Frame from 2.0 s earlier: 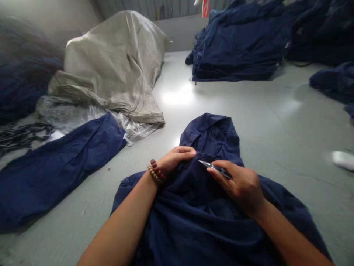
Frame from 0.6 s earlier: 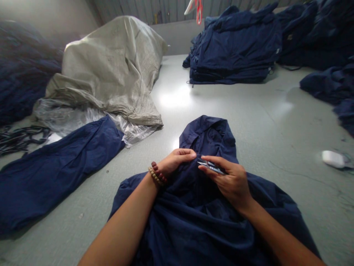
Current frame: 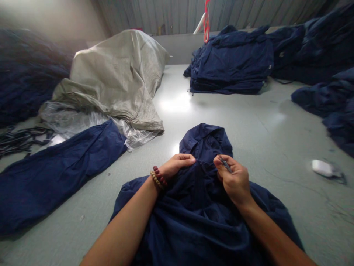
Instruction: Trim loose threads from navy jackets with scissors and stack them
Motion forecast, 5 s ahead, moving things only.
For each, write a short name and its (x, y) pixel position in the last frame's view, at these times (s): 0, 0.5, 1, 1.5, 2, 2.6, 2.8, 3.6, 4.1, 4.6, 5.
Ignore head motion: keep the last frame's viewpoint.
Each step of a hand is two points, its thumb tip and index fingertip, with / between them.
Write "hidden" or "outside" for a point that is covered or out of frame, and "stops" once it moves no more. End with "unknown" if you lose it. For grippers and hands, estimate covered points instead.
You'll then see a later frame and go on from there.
navy hooded jacket: (199, 214) (197, 215) (198, 216) (197, 217) (199, 216) (196, 218) (192, 229) (192, 229) (189, 227) (194, 199) (197, 246)
small thread snip scissors: (226, 164) (209, 174) (209, 172) (208, 173) (225, 165) (218, 172) (250, 161) outside (241, 179) (219, 133) (260, 241)
left hand: (197, 160)/(193, 166) (196, 160)/(190, 164) (195, 161)/(190, 164) (196, 161)/(191, 163) (195, 160)/(190, 164) (209, 159)/(204, 163) (197, 150)/(194, 159) (303, 194)/(301, 175) (178, 182)/(184, 169) (183, 140)/(187, 136) (176, 242)/(184, 224)
right hand: (213, 159)/(213, 162) (203, 176)/(207, 174) (203, 174)/(206, 172) (202, 173)/(205, 172) (219, 162)/(219, 166) (210, 173)/(213, 170) (238, 157)/(240, 158) outside (227, 185)/(224, 164) (223, 135)/(220, 133) (267, 231)/(261, 235)

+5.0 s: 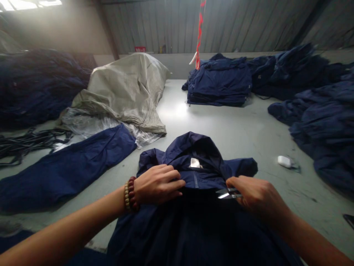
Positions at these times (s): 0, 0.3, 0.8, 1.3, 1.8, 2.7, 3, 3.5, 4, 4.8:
navy hooded jacket: (194, 218) (193, 239) (193, 237) (193, 226) (196, 212) (195, 210) (195, 210) (195, 210) (194, 209) (193, 205)
small thread snip scissors: (230, 194) (236, 217) (230, 219) (234, 208) (208, 158) (192, 172) (191, 170) (191, 172) (192, 167) (205, 162)
left hand: (180, 194)/(185, 186) (178, 203)/(179, 200) (183, 182)/(186, 181) (188, 169)/(187, 173) (186, 163)/(186, 164) (181, 161)/(183, 164) (182, 161)/(183, 163) (181, 161)/(182, 164) (180, 160)/(180, 162) (182, 157)/(181, 159)
right hand: (234, 188)/(231, 191) (235, 211)/(233, 212) (217, 219)/(220, 214) (216, 204)/(219, 205) (198, 157)/(201, 163) (191, 171)/(187, 168) (191, 169)/(187, 166) (188, 173)/(189, 167) (189, 167)/(191, 166) (195, 159)/(200, 162)

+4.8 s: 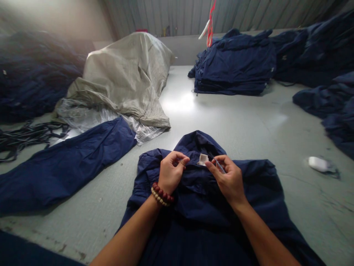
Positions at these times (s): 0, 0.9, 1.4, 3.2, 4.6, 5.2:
navy hooded jacket: (202, 214) (221, 254) (221, 254) (213, 179) (203, 196) (206, 186)
small thread snip scissors: (218, 165) outside outside (284, 129) (238, 141) (252, 133)
left hand: (189, 158)/(188, 160) (319, 203)/(295, 197) outside (177, 128)/(175, 133) (182, 157)/(190, 164) (176, 142)/(179, 139)
right hand: (206, 161)/(211, 163) (313, 203)/(291, 200) outside (257, 134)/(272, 138) (227, 165)/(238, 149) (233, 145)/(245, 141)

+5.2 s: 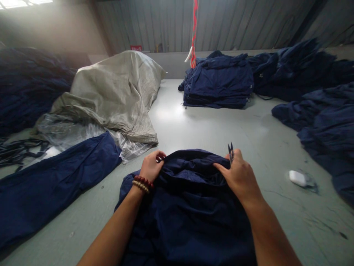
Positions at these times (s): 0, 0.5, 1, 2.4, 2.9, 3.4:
navy hooded jacket: (191, 211) (193, 196) (182, 204) (297, 198) hidden hidden
small thread snip scissors: (231, 154) (238, 111) (240, 132) outside outside hidden
left hand: (162, 161)/(164, 157) (164, 121)/(164, 120) (159, 127)/(159, 127) unknown
right hand: (216, 164)/(227, 160) (223, 119)/(225, 119) (229, 147)/(237, 151) unknown

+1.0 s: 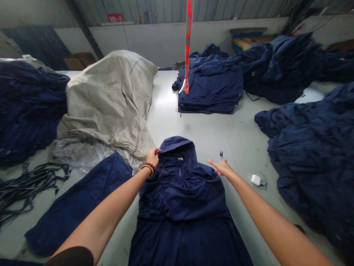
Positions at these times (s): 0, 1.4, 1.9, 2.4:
navy hooded jacket: (181, 207) (273, 246) hidden outside
small thread snip scissors: (221, 156) (270, 229) (270, 229) hidden
right hand: (213, 165)/(219, 166) outside unknown

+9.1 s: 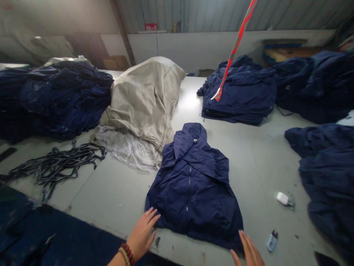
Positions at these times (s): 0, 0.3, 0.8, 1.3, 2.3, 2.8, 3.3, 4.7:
small thread snip scissors: (272, 241) (272, 241) (272, 241) (272, 241) (271, 235) (250, 245) (225, 256) (192, 240)
navy hooded jacket: (192, 188) (192, 188) (192, 197) (192, 208) (196, 221) (196, 221) (196, 221) (197, 216)
left hand: (152, 230)/(161, 214) (165, 215)/(168, 198) (164, 223)/(164, 207) (157, 231)/(159, 226) (190, 265)/(188, 251) (164, 261)/(165, 256) (171, 263)/(171, 258) (176, 257)/(176, 257)
right hand: (229, 245)/(232, 224) (214, 220)/(218, 204) (218, 228)/(222, 212) (225, 260)/(227, 244) (267, 237)/(278, 241) unknown

